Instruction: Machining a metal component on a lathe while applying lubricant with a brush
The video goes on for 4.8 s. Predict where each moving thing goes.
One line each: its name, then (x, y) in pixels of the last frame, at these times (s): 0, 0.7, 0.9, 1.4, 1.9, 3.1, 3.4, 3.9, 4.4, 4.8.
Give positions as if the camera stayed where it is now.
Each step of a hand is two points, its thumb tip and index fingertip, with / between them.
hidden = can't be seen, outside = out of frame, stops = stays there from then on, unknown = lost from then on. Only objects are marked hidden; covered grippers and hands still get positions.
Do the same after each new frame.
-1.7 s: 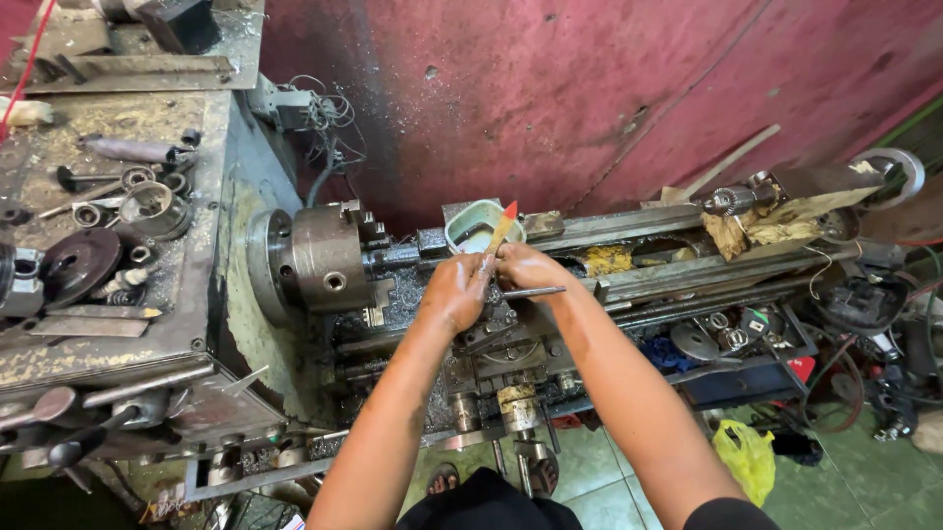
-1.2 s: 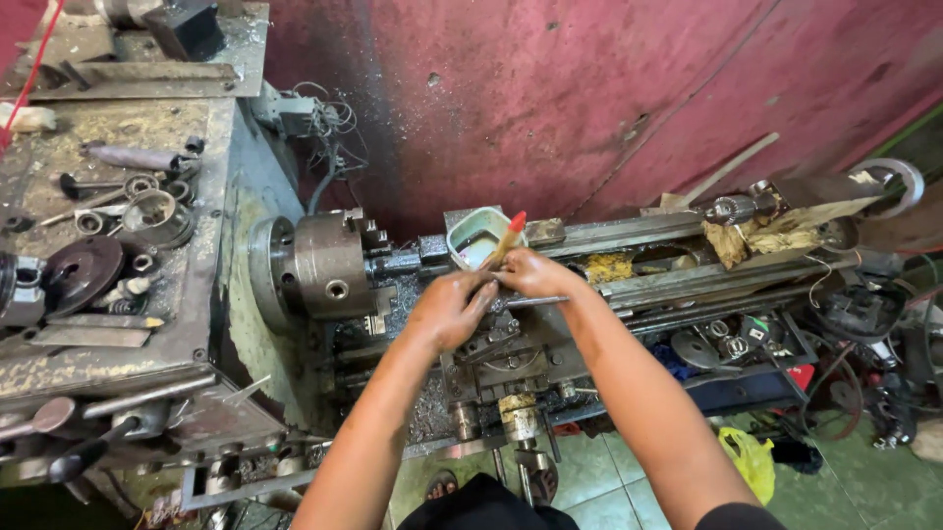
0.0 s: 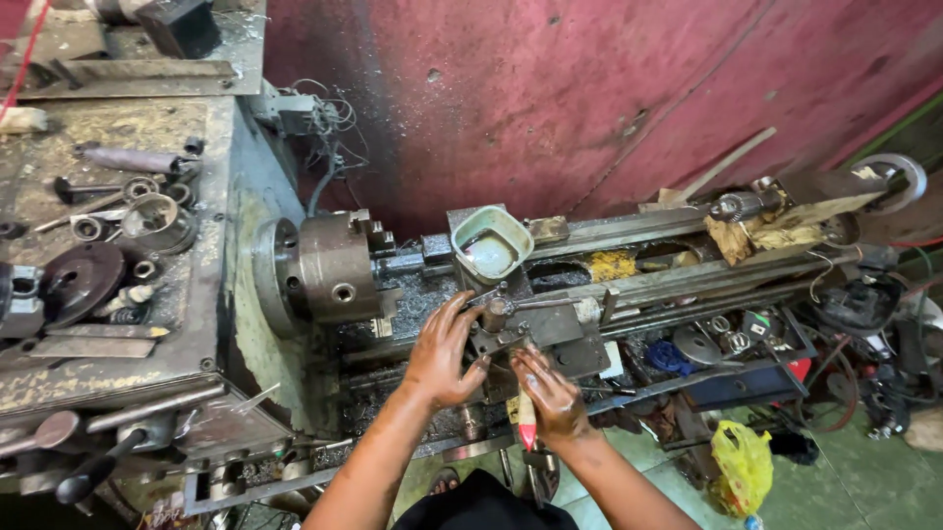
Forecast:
wooden paintbrush with red-tipped handle: (525, 408) (510, 444) (508, 448) (435, 388) (418, 360) (532, 418) (544, 413) (554, 395) (564, 391) (569, 381)
left hand: (485, 361)/(479, 304) (459, 358)/(470, 310) (445, 361)/(469, 317) (424, 341)/(467, 316) (402, 310)/(462, 315) (488, 370)/(471, 315) (488, 364)/(472, 314) (489, 362)/(472, 314) (499, 365)/(464, 294) (488, 360)/(467, 293)
right hand: (536, 379)/(514, 361) (492, 412)/(475, 408) (487, 410)/(474, 408) (451, 374)/(438, 357) (429, 353)/(423, 340) (494, 406)/(490, 399) (510, 397)/(506, 389) (521, 379)/(518, 373) (536, 374)/(529, 366) (535, 368)/(530, 363)

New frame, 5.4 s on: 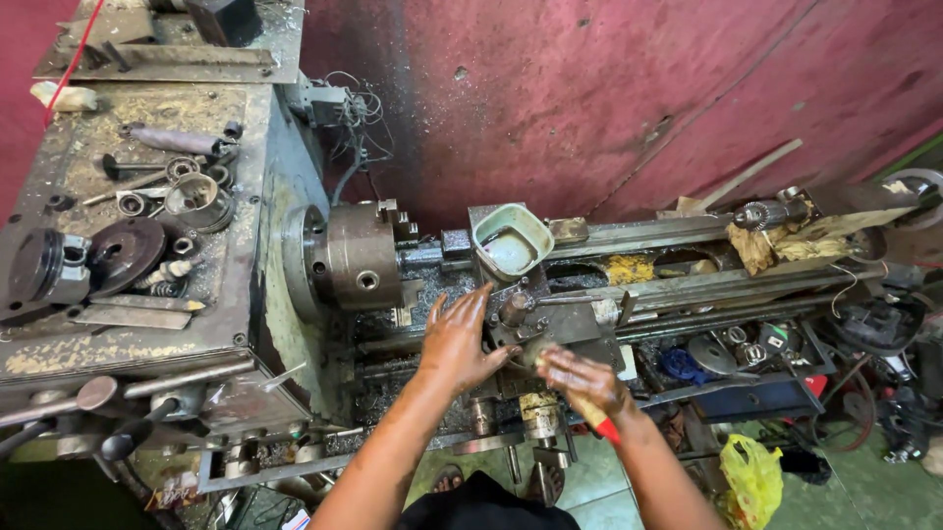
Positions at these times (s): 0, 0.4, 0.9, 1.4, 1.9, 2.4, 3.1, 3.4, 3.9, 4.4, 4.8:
wooden paintbrush with red-tipped handle: (578, 397) (595, 383) (582, 336) (610, 326) (611, 345) (613, 346) (629, 384) (626, 368) (644, 384) (619, 388) (574, 390)
left hand: (509, 356)/(489, 288) (512, 355)/(497, 277) (524, 342)/(529, 270) (535, 332)/(536, 273) (536, 328)/(534, 279) (535, 330)/(535, 279) (535, 328)/(531, 279) (538, 329)/(533, 278) (544, 309)/(547, 296) (551, 268)/(561, 254) (506, 280)/(521, 271)
right hand: (550, 382)/(542, 376) (558, 370)/(556, 364) (553, 326)/(548, 324) (580, 327)/(573, 317) (578, 336)/(577, 328) (583, 339)/(583, 329) (600, 348)/(604, 338) (604, 336)/(607, 330) (623, 353)/(630, 343) (605, 373)/(608, 355) (550, 371)/(557, 358)

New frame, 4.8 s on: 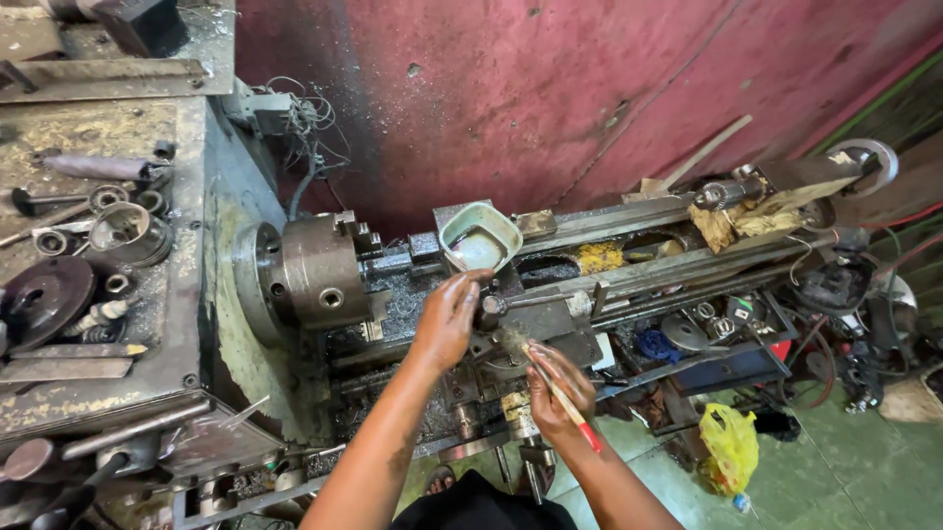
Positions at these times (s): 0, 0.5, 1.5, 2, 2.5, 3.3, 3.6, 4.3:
wooden paintbrush with red-tipped handle: (553, 387) (500, 407) (452, 427) (510, 424) (531, 420) (469, 425) (444, 402) (426, 357)
left hand: (475, 283)/(490, 272) (438, 295)/(479, 287) (423, 291)/(480, 284) (426, 294)/(481, 285) (438, 302)/(477, 289) (438, 308)/(477, 280) (432, 303)/(475, 283) (395, 327)/(426, 316)
right hand: (528, 370)/(533, 356) (474, 380)/(472, 370) (440, 384)/(428, 383) (481, 404)/(481, 392) (507, 391)/(507, 377) (472, 440)/(452, 400) (444, 388)/(433, 375) (432, 365)/(430, 322)

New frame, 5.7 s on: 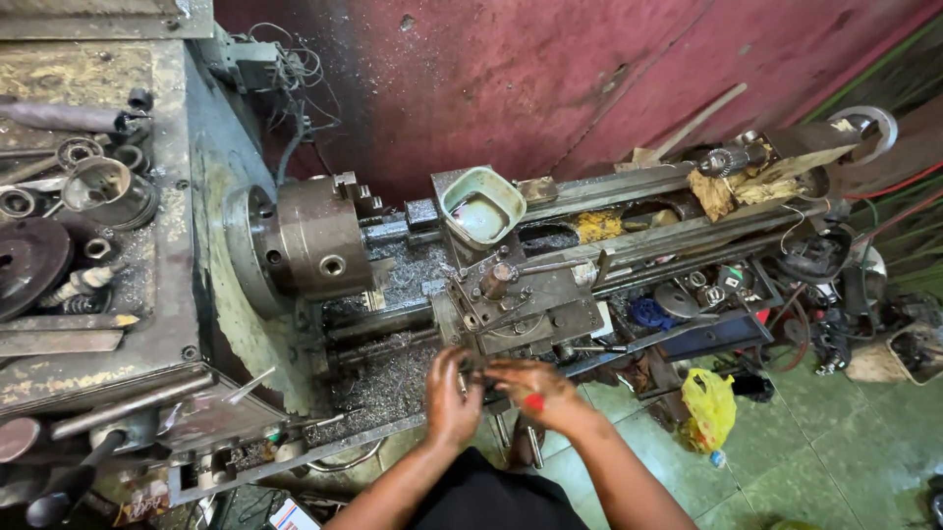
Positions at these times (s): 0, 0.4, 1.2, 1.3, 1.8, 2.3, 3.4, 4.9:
wooden paintbrush with red-tipped handle: (516, 389) (559, 368) (518, 388) (527, 391) (518, 383) (534, 386) (565, 374) (580, 365)
left hand: (471, 383)/(468, 350) (498, 388)/(489, 358) (502, 381)/(500, 363) (502, 385)/(495, 364) (500, 385)/(490, 364) (500, 384)/(483, 360) (513, 383)/(491, 359) (529, 385)/(486, 359)
right hand: (505, 391)/(486, 378) (555, 366)/(530, 350) (506, 377)/(502, 364) (511, 376)/(505, 366) (503, 378)/(498, 364) (516, 373)/(511, 360) (547, 365)/(542, 355) (570, 341)/(557, 328)

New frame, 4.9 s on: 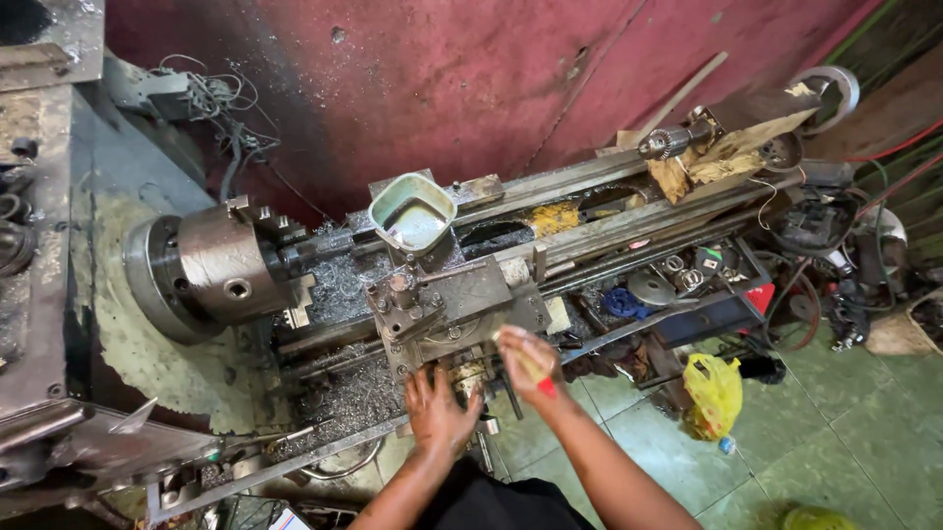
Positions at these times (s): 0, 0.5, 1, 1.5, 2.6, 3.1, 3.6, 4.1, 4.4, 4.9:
wooden paintbrush with red-tipped handle: (528, 365) (535, 374) (551, 367) (541, 364) (543, 334) (556, 331) (520, 329) (527, 315) (527, 323) (509, 324)
left hand: (478, 388)/(438, 364) (493, 390)/(482, 368) (525, 401)/(509, 374) (522, 399)/(506, 374) (517, 372)/(513, 349) (520, 366)/(513, 342) (518, 363)/(512, 343) (518, 358)/(512, 343) (519, 355)/(512, 342) (517, 359)/(515, 349)
right hand: (515, 341)/(504, 329) (518, 362)/(511, 357) (554, 362)/(529, 336) (524, 351)/(518, 342) (525, 324)/(519, 314) (540, 317)/(535, 307) (502, 313)/(506, 311) (520, 301)/(524, 295) (524, 309)/(529, 303) (503, 325)/(508, 321)

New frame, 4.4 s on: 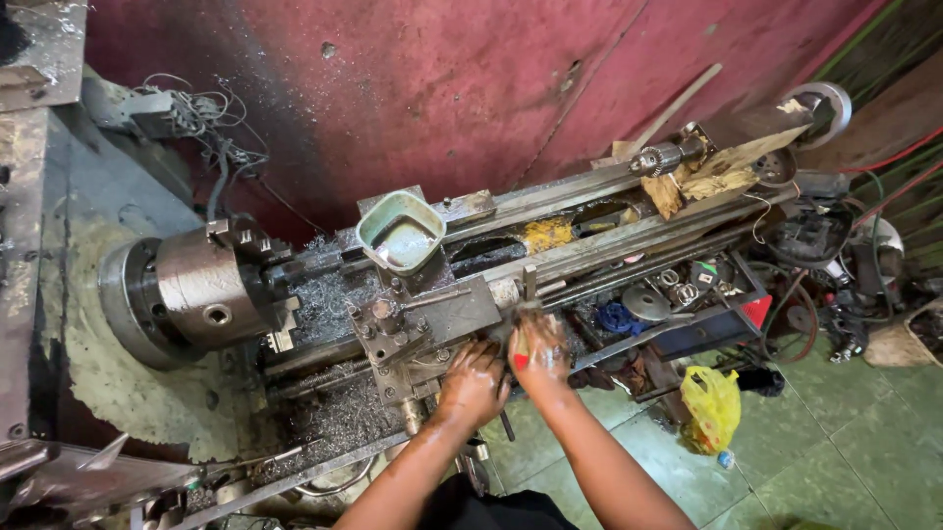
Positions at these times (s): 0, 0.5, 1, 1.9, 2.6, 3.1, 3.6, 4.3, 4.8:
wooden paintbrush with red-tipped handle: (519, 342) (502, 341) (525, 388) (569, 352) (492, 321) (478, 336) (496, 341) (447, 415) (412, 394)
left hand: (509, 377)/(502, 363) (506, 381)/(505, 372) (503, 344)/(490, 298) (511, 375)/(514, 364) (505, 385)/(508, 366) (511, 387)/(511, 370) (484, 391)/(478, 383) (370, 386)/(365, 372) (326, 361)/(324, 352)
right hand: (516, 328)/(521, 321) (496, 342)/(500, 338) (511, 379)/(508, 369) (549, 343)/(544, 330) (472, 326)/(468, 303) (456, 328)/(451, 316) (475, 337)/(475, 318) (424, 410)/(418, 382) (387, 382)/(384, 361)

